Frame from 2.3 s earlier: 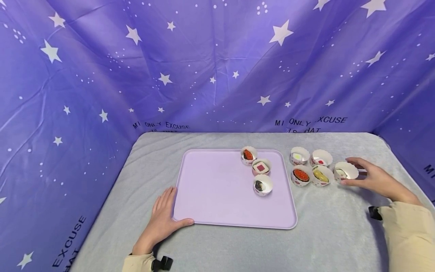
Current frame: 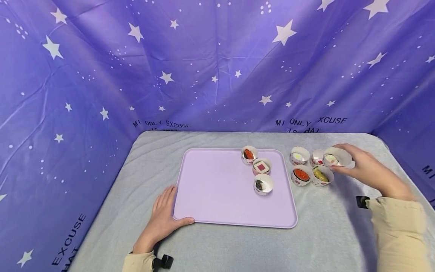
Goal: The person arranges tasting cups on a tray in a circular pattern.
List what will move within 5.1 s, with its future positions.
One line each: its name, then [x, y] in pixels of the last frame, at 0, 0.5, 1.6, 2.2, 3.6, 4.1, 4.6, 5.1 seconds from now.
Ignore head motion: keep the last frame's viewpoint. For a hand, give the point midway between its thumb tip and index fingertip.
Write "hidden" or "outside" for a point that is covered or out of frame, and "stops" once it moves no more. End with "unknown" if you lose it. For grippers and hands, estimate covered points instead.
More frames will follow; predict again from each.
paper cup with white, green and pink sushi roll: [336, 159] [325, 159] [300, 162] [285, 166] [257, 178] [249, 184] [245, 188] [245, 191]
right hand: [336, 158] [325, 158] [300, 162] [284, 167] [256, 180] [249, 187] [246, 191] [246, 194]

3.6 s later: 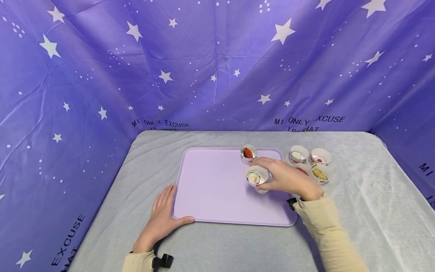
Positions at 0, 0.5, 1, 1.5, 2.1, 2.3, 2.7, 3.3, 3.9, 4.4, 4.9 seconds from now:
paper cup with white, green and pink sushi roll: [257, 177] [248, 183] [245, 186] [244, 190] [245, 191] stops
right hand: [256, 179] [249, 186] [246, 189] [245, 193] [246, 194] [247, 194] [248, 193] [255, 188] [274, 180] [289, 174] [305, 171]

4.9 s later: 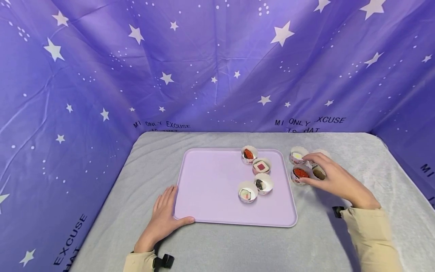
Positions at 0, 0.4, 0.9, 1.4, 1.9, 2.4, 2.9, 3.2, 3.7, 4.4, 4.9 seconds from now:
paper cup with yellow sushi: [320, 174] [320, 174] [320, 174] [320, 174] [322, 176] [321, 175] [323, 175] [324, 176] [326, 173] [321, 165] [305, 162]
right hand: [305, 171] [316, 170] [326, 171] [330, 173] [327, 175] [324, 176] [324, 175] [326, 175] [330, 170] [322, 165] [306, 161]

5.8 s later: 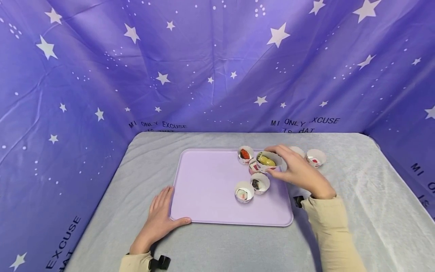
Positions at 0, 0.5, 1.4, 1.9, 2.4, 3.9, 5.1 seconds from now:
paper cup with yellow sushi: [268, 162] [254, 165] [232, 177] [225, 184] [224, 188] [225, 193] [225, 193]
right hand: [270, 162] [255, 165] [233, 176] [225, 185] [224, 190] [227, 193] [264, 176]

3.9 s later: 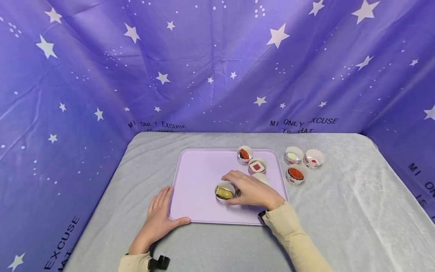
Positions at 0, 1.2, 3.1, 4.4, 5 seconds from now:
paper cup with orange roe sushi: [296, 175] [296, 175] [296, 175] [293, 174] [289, 168]
right hand: [227, 193] [263, 176] [302, 173] [293, 172] [288, 168]

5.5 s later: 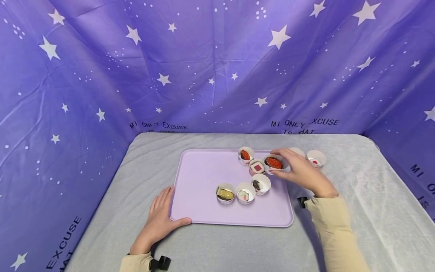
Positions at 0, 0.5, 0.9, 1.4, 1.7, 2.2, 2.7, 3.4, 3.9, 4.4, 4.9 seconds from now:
paper cup with orange roe sushi: [275, 164] [261, 164] [250, 164] [238, 166] [231, 169] [219, 173] [215, 175] [212, 178] stops
right hand: [275, 163] [260, 163] [248, 164] [237, 167] [229, 169] [218, 172] [212, 173] [211, 178] [212, 179] [225, 168] [249, 161]

